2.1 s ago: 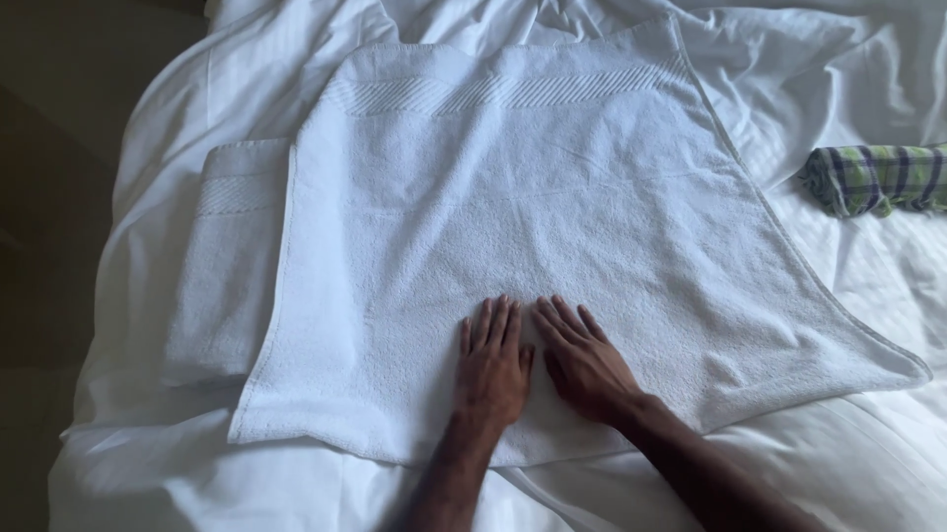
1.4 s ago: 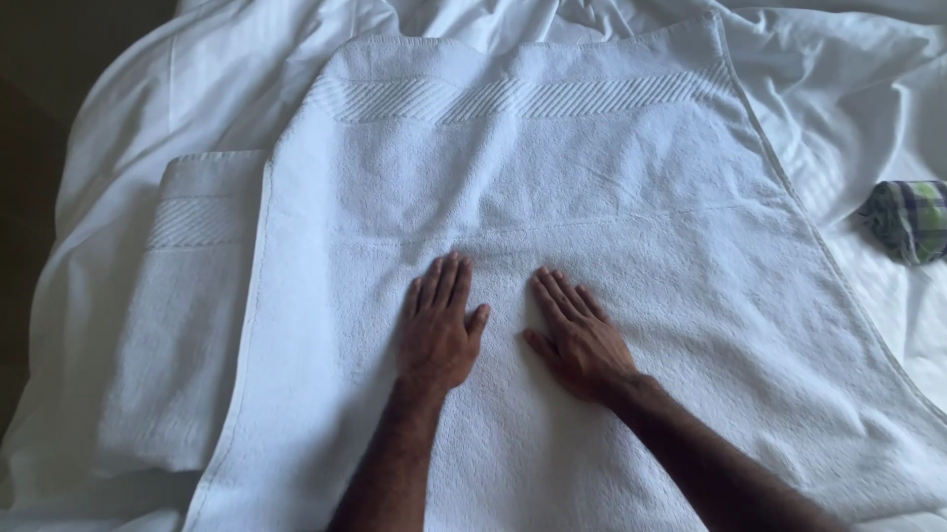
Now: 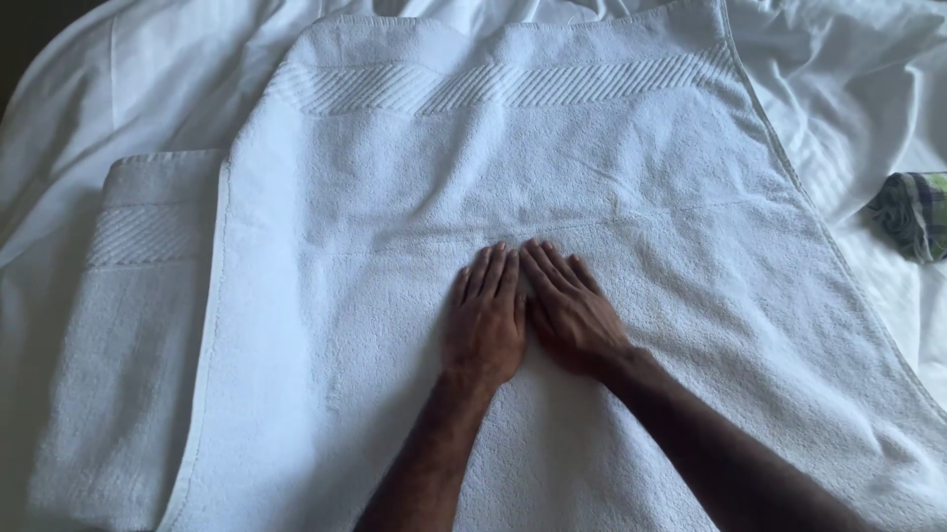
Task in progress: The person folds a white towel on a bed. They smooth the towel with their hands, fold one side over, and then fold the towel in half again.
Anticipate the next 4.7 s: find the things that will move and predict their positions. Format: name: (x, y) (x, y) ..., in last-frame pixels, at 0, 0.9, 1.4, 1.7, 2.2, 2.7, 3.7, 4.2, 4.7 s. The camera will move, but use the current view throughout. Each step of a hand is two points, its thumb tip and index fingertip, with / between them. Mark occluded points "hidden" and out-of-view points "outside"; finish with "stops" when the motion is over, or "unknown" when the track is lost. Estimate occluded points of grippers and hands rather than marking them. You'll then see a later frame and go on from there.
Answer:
left hand: (525, 293)/(510, 248) (494, 326)/(457, 280) (485, 383)/(443, 335) (486, 418)/(440, 369) (490, 477)/(438, 428) outside/(453, 476) outside outside outside/(610, 492)
right hand: (526, 299)/(526, 247) (568, 326)/(589, 272) (589, 383)/(610, 320) (601, 421)/(622, 354) (614, 479)/(640, 407) outside/(667, 454) outside/(695, 486) outside/(843, 507) (845, 496)/(882, 453)

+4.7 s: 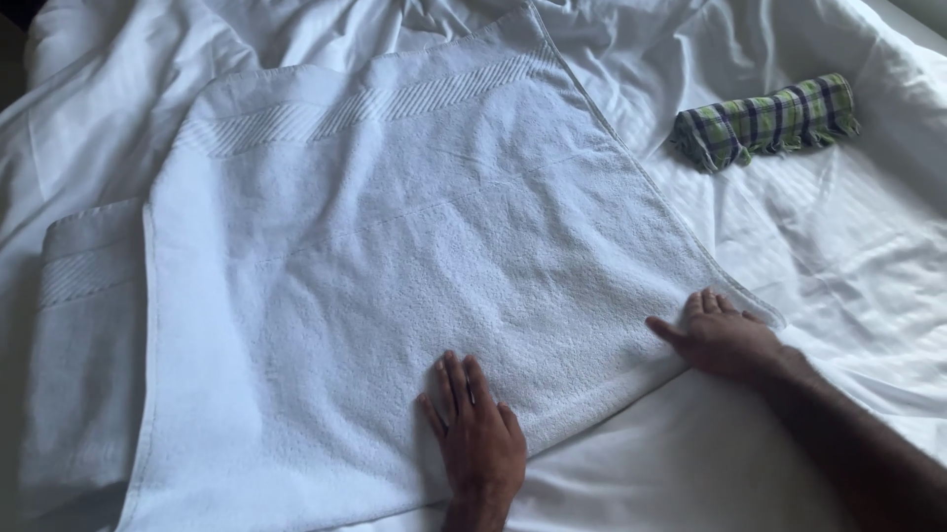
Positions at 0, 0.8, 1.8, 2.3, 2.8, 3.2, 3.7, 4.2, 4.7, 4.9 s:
left hand: (504, 400)/(468, 351) (600, 295)/(584, 255) (530, 242)/(503, 209) (541, 241)/(509, 209) (560, 228)/(549, 191) (543, 204)/(525, 172) (495, 196)/(476, 165) (455, 202)/(428, 173) (525, 207)/(508, 171) (522, 189)/(505, 158)
right hand: (661, 332)/(688, 299) (602, 294)/(592, 247) (628, 246)/(643, 208) (626, 243)/(631, 204) (563, 229)/(562, 192) (564, 207)/(573, 173) (582, 185)/(597, 154) (597, 175)/(622, 151) (521, 198)/(518, 167) (528, 182)/(534, 146)

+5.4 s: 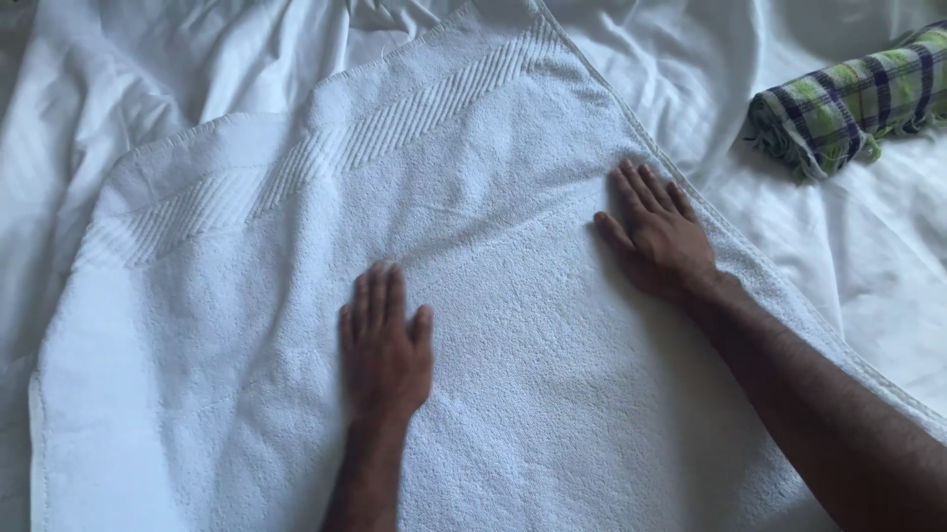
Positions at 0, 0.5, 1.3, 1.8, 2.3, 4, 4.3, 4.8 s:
large white towel with striped border: (426, 325) (426, 325) (426, 325) (426, 325) (438, 367) (677, 523) stops
left hand: (426, 308)/(390, 265) (321, 387)/(270, 352) outside outside outside unknown
right hand: (599, 219)/(618, 167) (654, 244)/(687, 189) (738, 359)/(790, 299) (819, 413)/(848, 413) (931, 485)/(874, 431) outside/(870, 497) outside outside/(458, 528)

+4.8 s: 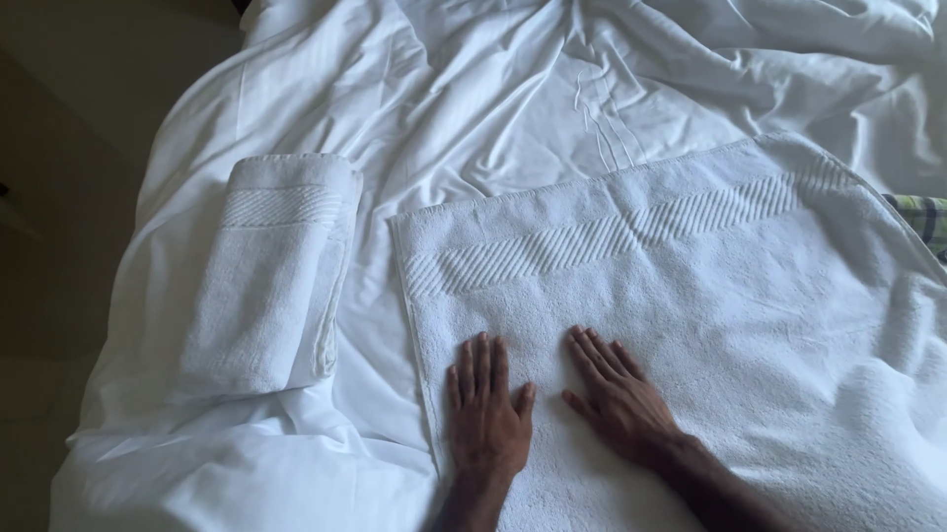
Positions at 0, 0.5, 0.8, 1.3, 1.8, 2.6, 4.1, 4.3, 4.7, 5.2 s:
left hand: (534, 383)/(496, 334) (499, 379)/(457, 336) (502, 385)/(455, 341) (492, 387)/(437, 349) (490, 395)/(440, 352) (538, 412)/(522, 356) (504, 280)/(487, 240) (498, 267)/(484, 229) (491, 249)/(479, 212) (478, 218)/(467, 182)
right hand: (565, 394)/(574, 332) (589, 378)/(609, 324) (599, 373)/(623, 322) (618, 372)/(646, 324) (633, 365)/(672, 325) (566, 406)/(565, 350) (509, 284)/(509, 243) (503, 271)/(505, 232) (494, 250)/(492, 213) (483, 219)/(481, 185)

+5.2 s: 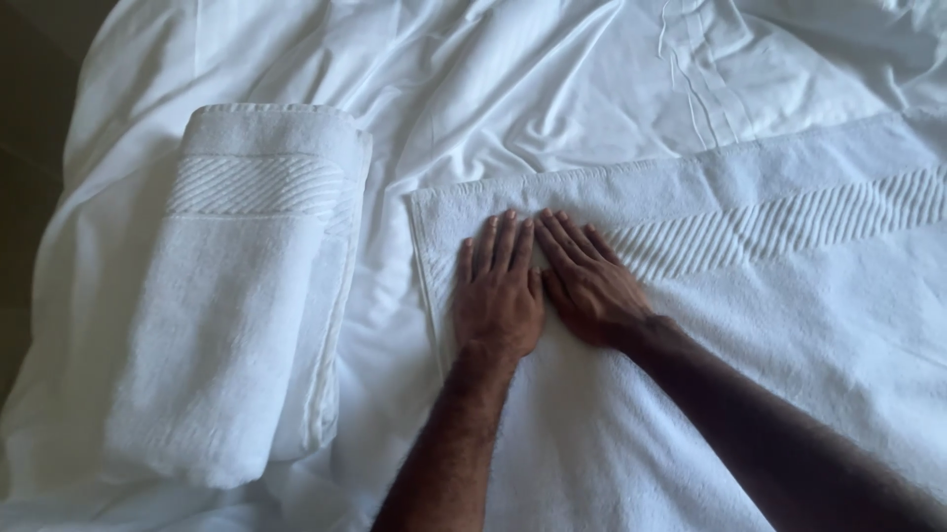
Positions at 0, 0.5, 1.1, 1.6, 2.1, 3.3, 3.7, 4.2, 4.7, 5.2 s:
left hand: (537, 270)/(523, 217) (531, 227)/(505, 176) (486, 218)/(451, 167) (469, 254)/(441, 206) (464, 310)/(439, 261) (513, 401)/(469, 351) (596, 464)/(561, 397) (543, 444)/(497, 388) (514, 447)/(473, 394) (711, 462)/(682, 395)
right hand: (544, 273)/(542, 220) (539, 230)/(540, 177) (581, 205)/(593, 155) (633, 229)/(650, 178) (672, 275)/(681, 226) (728, 383)/(757, 327) (734, 395)/(767, 339) (763, 399)/(802, 343) (792, 383)/(839, 342) (709, 452)/(709, 387)

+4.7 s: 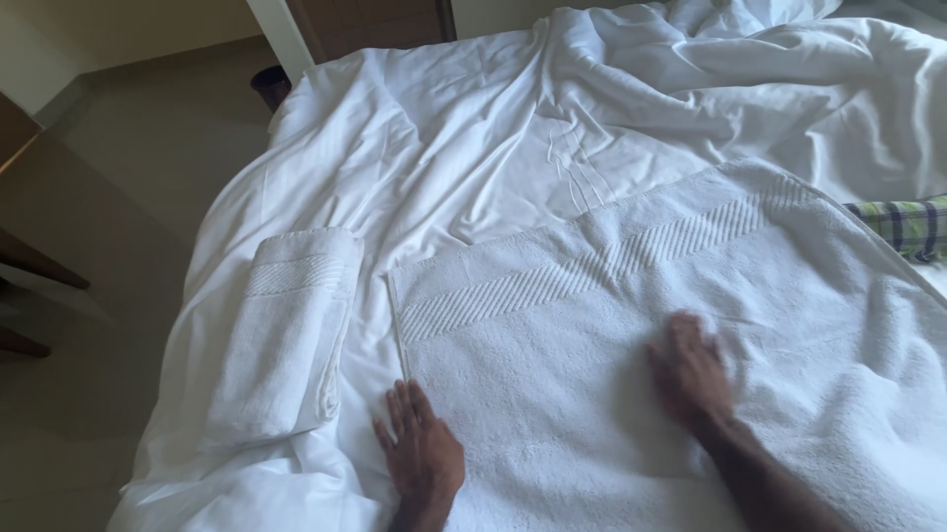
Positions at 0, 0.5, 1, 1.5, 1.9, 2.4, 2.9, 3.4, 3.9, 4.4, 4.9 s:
left hand: (450, 417)/(417, 380) (589, 404)/(562, 359) (508, 386)/(471, 352) (469, 382)/(431, 355) (451, 382)/(413, 355) (457, 375)/(411, 350) (537, 339)/(517, 303) (519, 291)/(503, 260) (509, 261)/(497, 229) (477, 251)/(453, 225) (442, 268)/(414, 246)
right hand: (652, 347)/(684, 314) (596, 404)/(591, 357) (596, 376)/(613, 328) (615, 366)/(637, 321) (617, 360)/(639, 316) (630, 337)/(650, 296) (544, 339)/(544, 299) (522, 284)/(522, 252) (510, 257)/(508, 225) (532, 238)/(542, 207) (573, 249)/(590, 219)

